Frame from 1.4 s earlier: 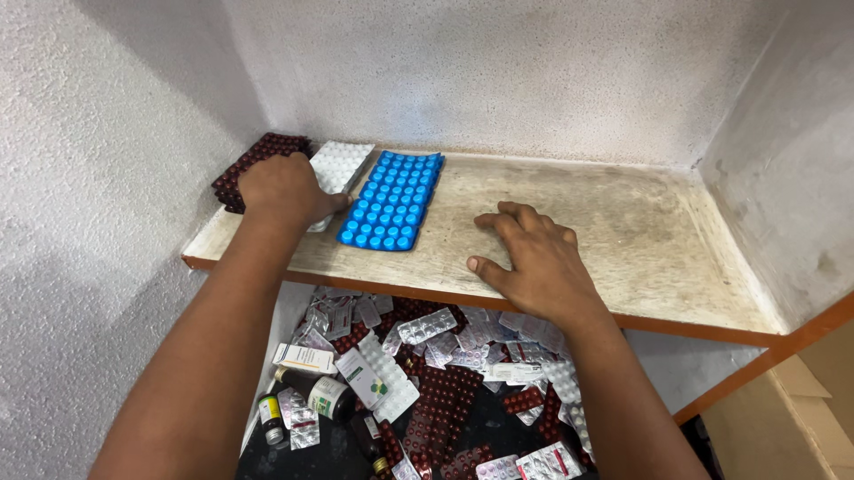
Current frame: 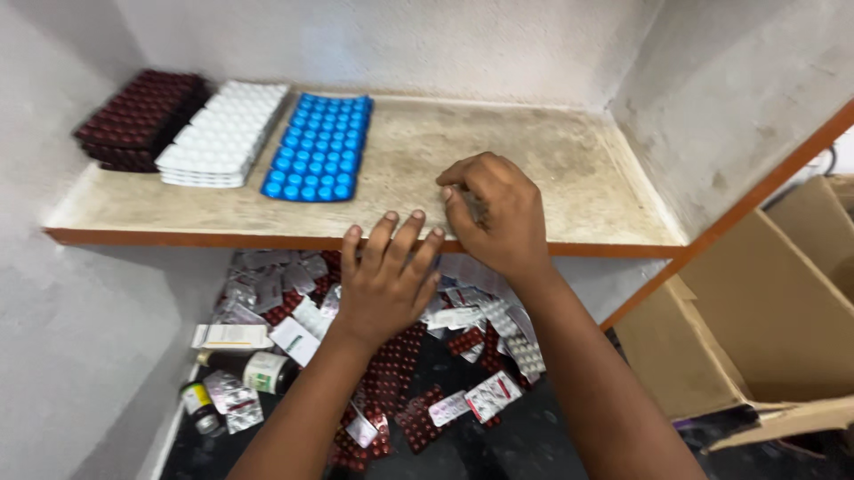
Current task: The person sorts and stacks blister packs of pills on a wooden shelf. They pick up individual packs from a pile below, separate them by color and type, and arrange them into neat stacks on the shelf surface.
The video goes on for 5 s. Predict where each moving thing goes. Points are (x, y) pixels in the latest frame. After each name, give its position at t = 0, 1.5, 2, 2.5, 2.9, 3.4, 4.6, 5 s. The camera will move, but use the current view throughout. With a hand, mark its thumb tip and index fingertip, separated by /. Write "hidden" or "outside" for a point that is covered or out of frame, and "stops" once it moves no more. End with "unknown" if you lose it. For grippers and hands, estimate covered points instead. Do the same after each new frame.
blue blister pack: hidden (477, 272) (512, 304) (501, 282) (468, 183) (320, 111) (317, 144) (318, 140)
left hand: (438, 269)/(436, 231) (430, 240)/(437, 235) (421, 252)/(437, 230) (427, 274)/(437, 236) (331, 225)/(330, 186) (275, 203)/(248, 135) (275, 201)/(253, 139) (269, 202)/(247, 149)
right hand: (449, 190)/(447, 181) (521, 287)/(518, 277) (551, 313)/(549, 297) (540, 289)/(534, 272) (517, 170)/(510, 163) (357, 93)/(363, 89) (351, 130)/(364, 121) (368, 141)/(380, 135)

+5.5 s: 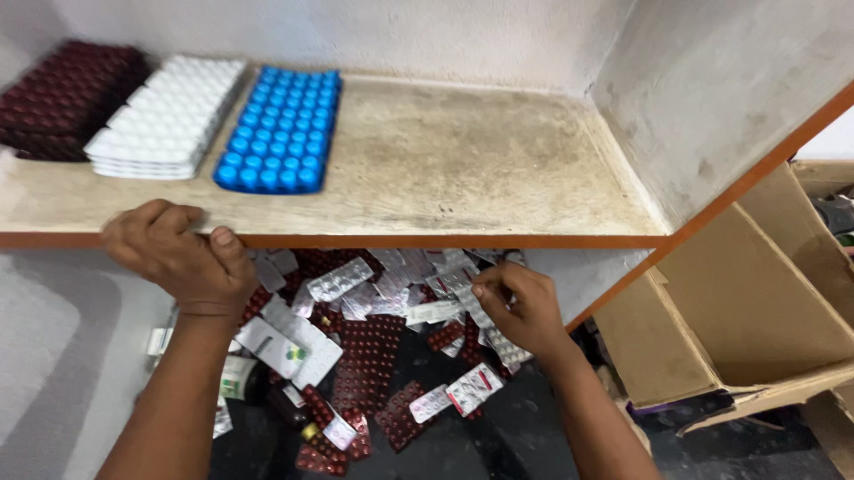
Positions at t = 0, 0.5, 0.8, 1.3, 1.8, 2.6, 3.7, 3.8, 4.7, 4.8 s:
white blister pack: (478, 309) (483, 300) (476, 288) (415, 331) (367, 350) (180, 89) (185, 109) stops
left hand: (210, 226)/(194, 220) (248, 252)/(209, 230) (244, 241)/(207, 233) (268, 253)/(213, 217) (379, 443)/(331, 324) (216, 122)/(134, 100) (257, 278)/(241, 289) (289, 327)/(281, 335) (391, 395)/(367, 354) (379, 390)/(350, 352)
right hand: (476, 288)/(480, 281) (479, 335)/(483, 299) (490, 305)/(488, 293) (480, 323)/(480, 324) (425, 294)/(417, 277) (412, 172)/(426, 110) (416, 170)/(422, 131) (416, 170)/(423, 134) (417, 171)/(416, 146) (422, 160)/(419, 140)

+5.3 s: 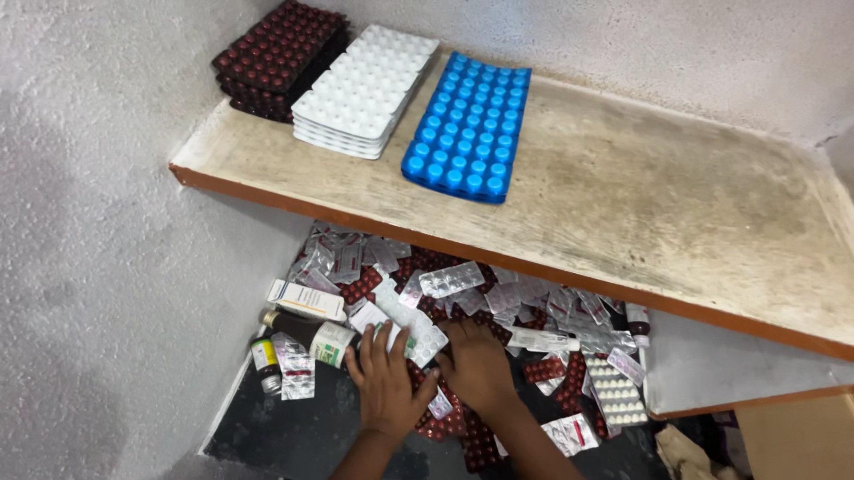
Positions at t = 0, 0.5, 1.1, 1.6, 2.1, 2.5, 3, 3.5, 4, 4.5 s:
white blister pack: (411, 324) (431, 307) (453, 335) (466, 389) (368, 84) (386, 32) (387, 61) (390, 62) (371, 82) (371, 82)
left hand: (434, 372)/(403, 328) (432, 365)/(399, 327) (404, 361)/(368, 325) (399, 423)/(397, 328) (367, 194)/(288, 100) (402, 78)/(333, 29) (401, 100)/(333, 64) (405, 107)/(340, 65) (401, 214)/(388, 213) (486, 470)/(495, 394)
right hand: (440, 356)/(441, 323) (475, 310)/(478, 303) (527, 347)/(528, 336) (544, 349)/(534, 334) (608, 196)/(673, 118) (592, 209)/(641, 131) (592, 210)/(626, 139) (597, 207)/(622, 145) (603, 207)/(630, 146) (632, 199)/(655, 144)

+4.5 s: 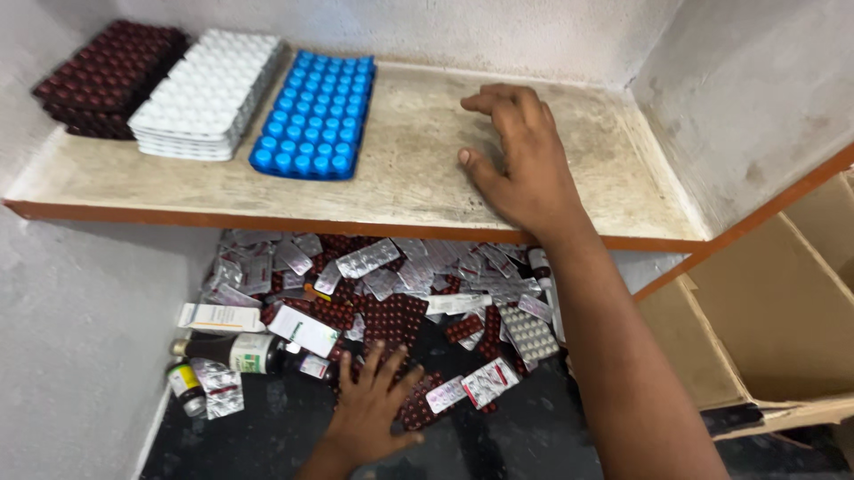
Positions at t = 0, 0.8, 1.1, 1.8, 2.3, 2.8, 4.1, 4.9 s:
silver blister pack of cream pills: (528, 333) (519, 327) (504, 320) (490, 315) (478, 353) (473, 194) (405, 122) (409, 118)
left hand: (422, 435)/(419, 363) (408, 387)/(389, 337) (406, 386)/(392, 339) (406, 383)/(393, 343) (404, 387)/(396, 349) (296, 187)/(243, 131) (285, 194)/(267, 142) (279, 205)/(249, 191)
right hand: (466, 153)/(470, 100) (513, 344)/(533, 314) (494, 343)/(515, 305) (502, 370)/(531, 348) (526, 419)/(549, 386) (470, 247)/(498, 236) (429, 185)/(413, 165) (453, 224)/(465, 179)

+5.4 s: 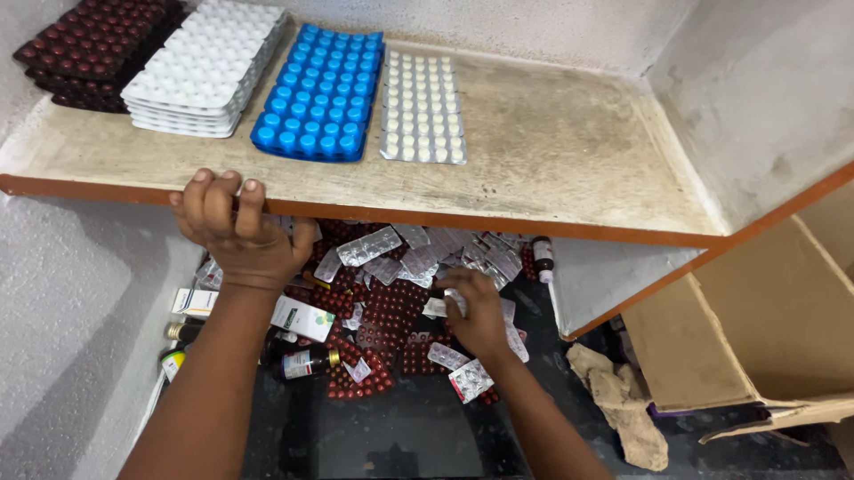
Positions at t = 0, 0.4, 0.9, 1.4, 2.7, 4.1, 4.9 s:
dark red blister pack: hidden (436, 263) (449, 285) (506, 295) (509, 115) (499, 107) (499, 107)
left hand: (297, 208)/(257, 185) (311, 211)/(258, 194) (310, 210)/(258, 193) (287, 212)/(255, 188) (284, 213)/(259, 191) (363, 127)/(358, 118) (381, 153)/(366, 161)
right hand: (447, 300)/(439, 284) (417, 287)/(423, 245) (487, 260)/(484, 257) (539, 268)/(551, 260) (515, 153)/(508, 119) (551, 173)/(545, 165) (387, 316)/(411, 268)

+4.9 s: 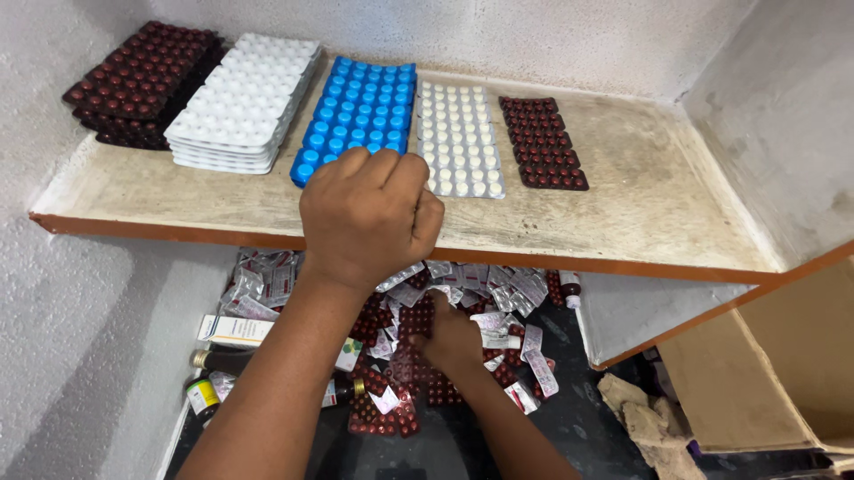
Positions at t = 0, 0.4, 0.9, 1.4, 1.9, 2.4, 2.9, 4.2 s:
dark red blister pack: (419, 333) (475, 320) (587, 239) (539, 139) (535, 147) (535, 146) (532, 146) (545, 154)
dark red blister pack: hidden (419, 371) (419, 371) (419, 371) (419, 371) (419, 371) (419, 371) (426, 350)
left hand: (419, 187)/(405, 196) (416, 181)/(404, 190) (423, 178)/(406, 138) (423, 183)/(398, 146) (425, 181)/(402, 149) (424, 179)/(401, 147) (426, 179)/(401, 149) (422, 171)/(402, 194)
right hand: (411, 341)/(435, 291) (479, 322)/(483, 308) (617, 237)/(606, 221) (558, 125)/(572, 105) (552, 135)/(562, 133) (536, 142)/(558, 125) (529, 154)/(553, 131) (429, 348)/(455, 307)

